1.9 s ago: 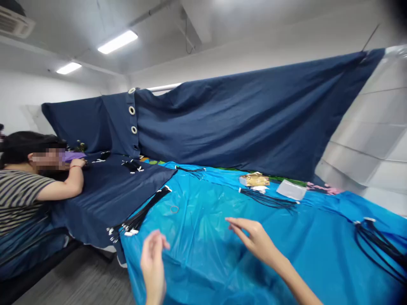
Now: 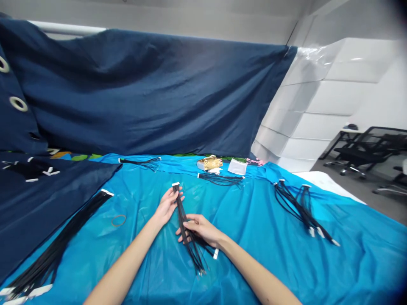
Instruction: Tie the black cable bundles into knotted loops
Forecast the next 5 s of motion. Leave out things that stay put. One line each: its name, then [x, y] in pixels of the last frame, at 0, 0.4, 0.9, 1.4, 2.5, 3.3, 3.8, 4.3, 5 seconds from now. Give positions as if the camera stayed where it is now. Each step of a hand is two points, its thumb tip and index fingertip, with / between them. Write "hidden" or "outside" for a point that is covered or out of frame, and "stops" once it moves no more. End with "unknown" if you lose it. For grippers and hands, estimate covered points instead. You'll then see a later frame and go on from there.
black cable bundle with white connectors: [186, 227] [186, 225] [177, 227] [176, 224] [181, 208] [182, 210] [182, 214] stops
left hand: [180, 192]/[179, 186] [179, 191]/[178, 186] [169, 189]/[169, 184] [164, 190]/[164, 186] [168, 188]/[163, 185] [171, 187]/[171, 184] [173, 188]/[171, 184] [170, 191]/[169, 185] [179, 196]/[169, 187]
right hand: [184, 222]/[179, 223] [188, 217]/[186, 222] [193, 244]/[183, 235] [190, 231]/[189, 213] [212, 196]/[209, 195] [230, 189]/[229, 187] [220, 194]/[220, 195] [201, 218]/[199, 216] [198, 221]/[193, 214]

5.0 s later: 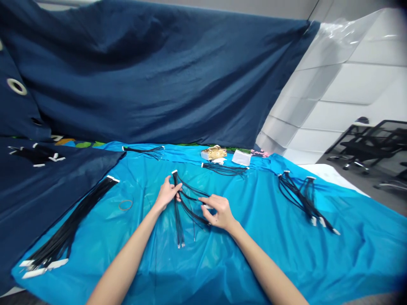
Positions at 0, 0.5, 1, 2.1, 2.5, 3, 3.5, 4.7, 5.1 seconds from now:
left hand: [183, 183]/[173, 175] [178, 183]/[178, 182] [176, 176]/[180, 172] [182, 184]/[183, 175] [181, 183]/[184, 172] [183, 185]/[182, 170] [183, 184]/[175, 167] [185, 184]/[176, 167] [182, 181]/[182, 175]
right hand: [203, 207]/[198, 201] [200, 213]/[195, 207] [186, 232]/[180, 226] [188, 229]/[183, 219] [190, 227]/[184, 218] [194, 223]/[188, 215] [209, 203]/[203, 203] [200, 221]/[193, 218] [195, 224]/[190, 222]

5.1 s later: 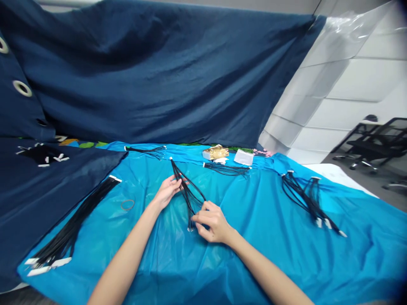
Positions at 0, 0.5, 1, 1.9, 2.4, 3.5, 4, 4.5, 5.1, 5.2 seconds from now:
black cable bundle with white connectors: [188, 195] [188, 194] [187, 195] [176, 187] [189, 198] [209, 193] [211, 208] [198, 223] [195, 224] [195, 224]
right hand: [197, 224]/[191, 223] [201, 218]/[195, 217] [202, 210]/[196, 211] [212, 204]/[203, 203] [197, 201]/[192, 193] [215, 193]/[208, 192] [218, 212]/[209, 212] [202, 194]/[198, 200] stops

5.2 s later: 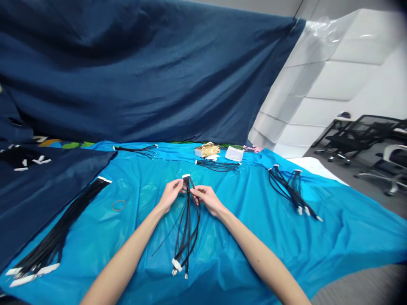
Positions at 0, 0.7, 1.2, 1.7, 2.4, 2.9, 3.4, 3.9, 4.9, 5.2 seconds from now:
black cable bundle with white connectors: [188, 220] [188, 221] [185, 218] [187, 219] [186, 219] [184, 218] [184, 213] [185, 209] stops
left hand: [186, 182]/[188, 184] [186, 185]/[185, 190] [183, 182]/[183, 185] [189, 185]/[186, 183] [184, 186]/[184, 181] [178, 185]/[180, 184] [181, 188]/[181, 180] [183, 193]/[182, 172] [180, 185]/[182, 184] [175, 180]/[176, 181]
right hand: [191, 190]/[191, 195] [195, 185]/[194, 190] [190, 200]/[191, 202] [188, 202]/[186, 201] [188, 202]/[183, 199] [196, 195]/[191, 197] [196, 201]/[188, 183] [187, 223]/[179, 196] [205, 186]/[204, 184] [206, 192]/[201, 184]

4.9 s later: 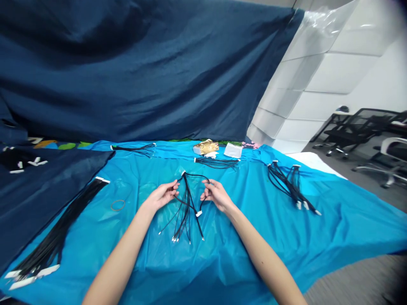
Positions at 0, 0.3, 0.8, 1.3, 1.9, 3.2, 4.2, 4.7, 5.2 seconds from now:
black cable bundle with white connectors: [188, 204] [185, 204] [177, 198] [174, 194] [174, 200] [191, 215] [194, 208] [194, 214] [193, 215]
left hand: [179, 183]/[181, 182] [174, 178]/[175, 179] [165, 173]/[165, 176] [160, 170]/[162, 173] [175, 178]/[177, 177] [198, 189]/[200, 187] [199, 195]/[201, 195] [214, 178]/[227, 165] [210, 175]/[205, 183]
right hand: [204, 184]/[203, 181] [205, 189]/[200, 182] [198, 213]/[196, 204] [208, 183]/[206, 182] [224, 173]/[222, 170] [197, 184]/[197, 192] [209, 174]/[202, 178] [207, 178]/[201, 178] [199, 182]/[193, 187]

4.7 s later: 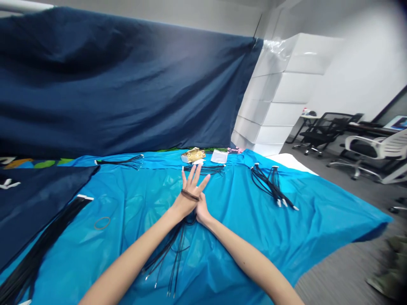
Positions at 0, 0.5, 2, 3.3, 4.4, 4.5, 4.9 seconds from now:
black cable bundle with white connectors: [182, 224] [181, 225] [171, 227] [187, 230] [186, 229] stops
left hand: [200, 186]/[211, 173] [195, 183]/[193, 191] [174, 191]/[175, 203] [181, 197]/[184, 208] [178, 198]/[179, 203] [177, 199]/[178, 203] [172, 193]/[173, 200]
right hand: [194, 187]/[189, 187] [185, 191]/[181, 196] [190, 189]/[190, 190] [186, 189]/[183, 190] [190, 197]/[186, 185] [185, 201]/[182, 196] [176, 215]/[174, 215]

